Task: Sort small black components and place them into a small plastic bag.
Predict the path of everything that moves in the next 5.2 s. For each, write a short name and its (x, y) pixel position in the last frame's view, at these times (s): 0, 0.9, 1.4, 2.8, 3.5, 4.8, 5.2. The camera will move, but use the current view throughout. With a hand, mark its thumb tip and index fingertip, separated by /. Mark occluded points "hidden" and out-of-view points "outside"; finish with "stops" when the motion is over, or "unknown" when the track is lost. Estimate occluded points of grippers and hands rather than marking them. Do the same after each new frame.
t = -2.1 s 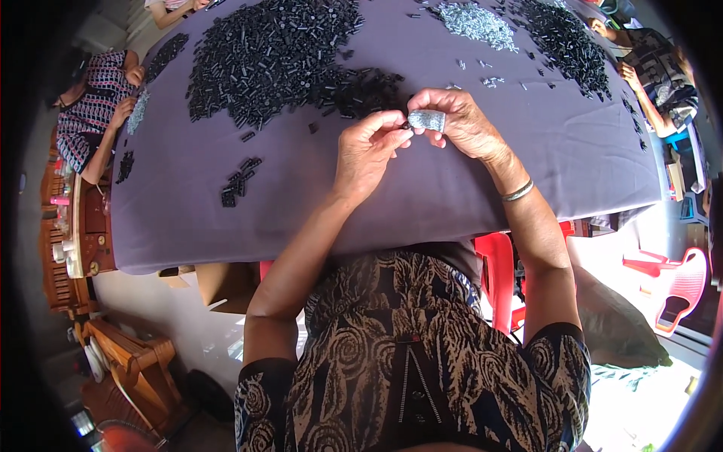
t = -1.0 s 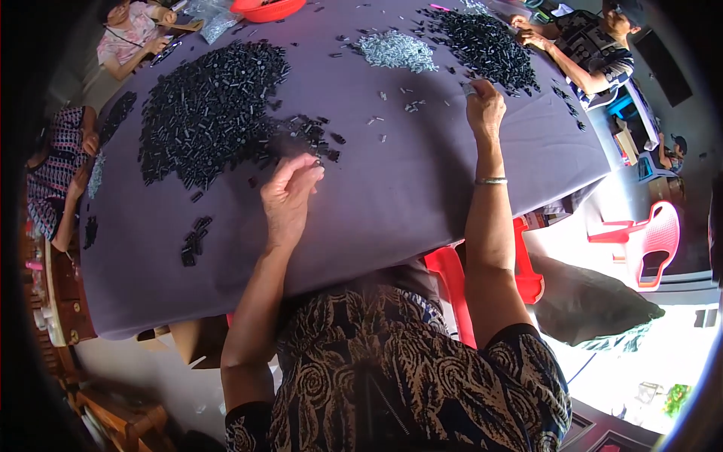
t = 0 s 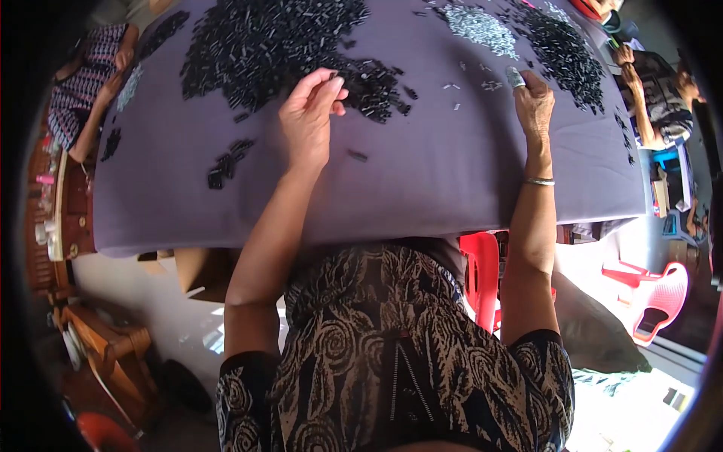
small black plastic housing: (337, 77) (367, 90) (333, 74) (354, 84) (360, 89) (355, 87) (354, 86)
left hand: (340, 82)/(335, 71) (367, 98)/(365, 85) (338, 82)/(334, 72) (356, 92)/(354, 81) (363, 95)/(360, 85) (358, 94)/(355, 83) (356, 93)/(354, 82)
right hand: (513, 77)/(513, 77) (384, 120)/(388, 116) (429, 90)/(427, 85) (419, 91)/(415, 86) (422, 116)/(423, 108) (445, 75)/(434, 65) (449, 85)/(426, 68)

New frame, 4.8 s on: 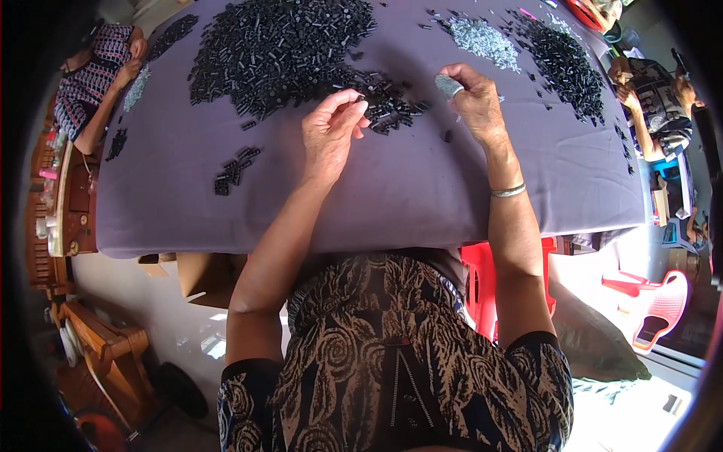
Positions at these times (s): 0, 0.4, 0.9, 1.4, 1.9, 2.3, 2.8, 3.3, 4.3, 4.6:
small black plastic housing: (361, 98) (360, 97) (369, 104) (377, 110) (384, 115) (365, 102) (357, 96) (357, 97) (391, 117) (394, 119)
left hand: (364, 105)/(362, 94) (362, 104)/(360, 93) (372, 111)/(370, 99) (378, 117)/(377, 105) (384, 121)/(383, 112) (366, 107)/(364, 98) (359, 102)/(354, 92) (362, 103)/(357, 94) (390, 125)/(390, 114) (392, 128)/(393, 117)
right hand: (449, 87)/(438, 77) (453, 97)/(431, 81) (441, 93)/(431, 87) (463, 84)/(454, 75) (469, 93)/(468, 88) (437, 107)/(434, 103) (409, 109)/(404, 102) (428, 117)/(412, 109) (409, 108)/(404, 107) (408, 115)/(404, 112)

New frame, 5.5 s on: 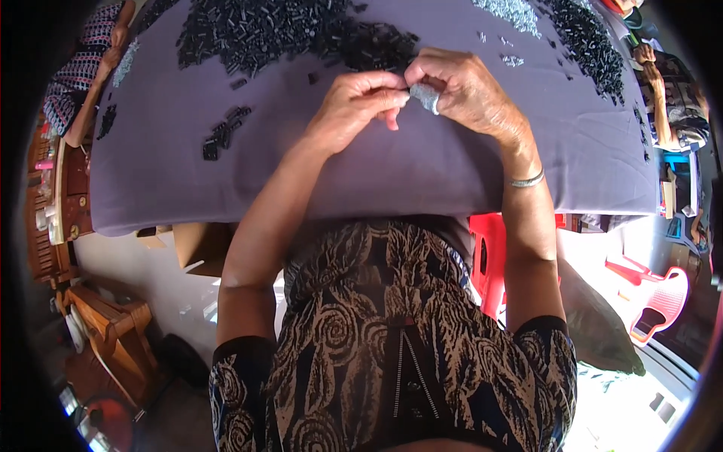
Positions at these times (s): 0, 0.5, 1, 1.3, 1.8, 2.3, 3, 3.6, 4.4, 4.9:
small black plastic housing: (406, 90) (405, 78) (402, 70) (401, 73) hidden hidden hidden hidden hidden hidden
left hand: (405, 97)/(409, 95) (403, 85)/(409, 78) (398, 80)/(399, 68) (403, 82)/(403, 72) (403, 89)/(413, 85) (410, 80)/(412, 73) (257, 111)/(247, 102) (309, 77)/(310, 67) (350, 58)/(353, 46) (375, 63)/(378, 50)
right hand: (426, 89)/(418, 82) (429, 72)/(413, 62) (432, 42)/(415, 86) (412, 58)/(412, 95) (396, 77)/(407, 118) (405, 76)/(402, 114) (449, 26)/(447, 62) (485, 17)/(482, 48) (461, 23)/(465, 51) (398, 55)/(393, 72)

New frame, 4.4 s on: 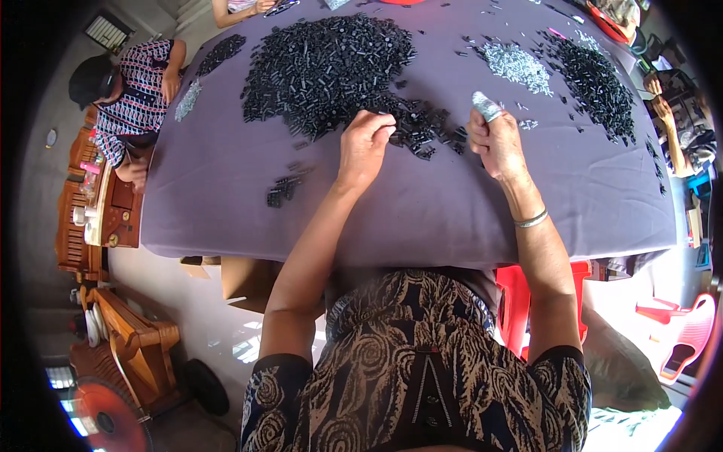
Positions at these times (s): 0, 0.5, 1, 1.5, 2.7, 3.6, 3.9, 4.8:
small black plastic housing: hidden (418, 131) (426, 144) (423, 151) (345, 150) (410, 144) (417, 151) (420, 151)
left hand: (393, 131)/(395, 120) (413, 137)/(415, 125) (426, 152)/(427, 138) (426, 159)/(427, 147) (346, 155)/(342, 146) (411, 151)/(409, 140) (418, 156)/(416, 147) unknown
right hand: (479, 98)/(484, 123) (431, 131)/(428, 144) (435, 144)/(440, 146) (438, 152)/(437, 152) (379, 141)/(365, 133) (462, 153)/(456, 143) (500, 137)/(499, 131) (498, 145)/(501, 140)

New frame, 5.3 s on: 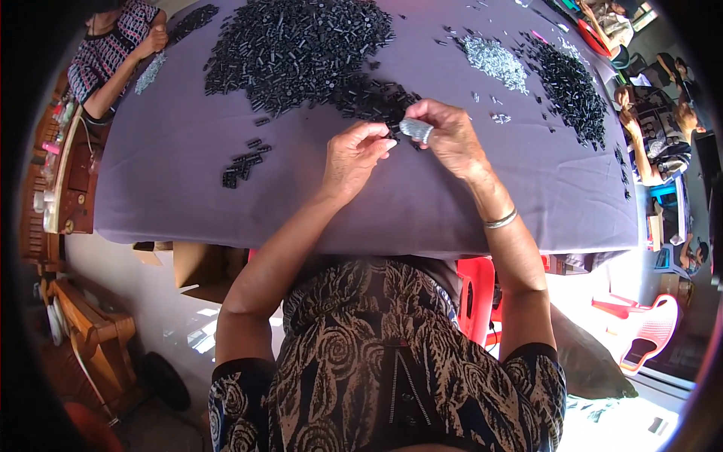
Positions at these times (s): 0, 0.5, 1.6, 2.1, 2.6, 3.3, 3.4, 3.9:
small black plastic housing: (391, 134) (389, 133) (366, 122) (368, 125) (372, 125) (394, 137) stops
left hand: (393, 143)/(391, 134) (391, 141)/(389, 133) (369, 128)/(365, 118) (372, 130)/(367, 119) (376, 132)/(371, 121) (392, 146)/(394, 133) stops

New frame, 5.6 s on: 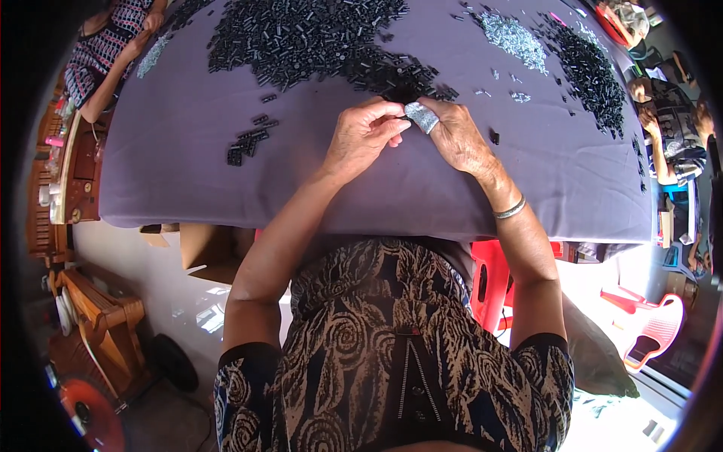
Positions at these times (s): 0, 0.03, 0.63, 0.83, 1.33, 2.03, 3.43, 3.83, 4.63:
small black plastic housing: (404, 116) (404, 117) (408, 116) (410, 116) (418, 122) hidden hidden hidden hidden
left hand: (407, 125)/(409, 113) (406, 125)/(409, 113) (408, 121)/(408, 111) (407, 124)/(407, 111) (420, 132)/(417, 119) (408, 136)/(409, 123) (381, 132)/(384, 124) (295, 129)/(290, 117) (402, 114)/(408, 99)
right hand: (416, 111)/(418, 113) (415, 111)/(417, 113) (417, 111)/(414, 114) (427, 102)/(427, 121) (425, 112)/(417, 132) (411, 121)/(426, 148) (387, 110)/(364, 148) (417, 127)/(420, 130) (422, 120)/(424, 112)

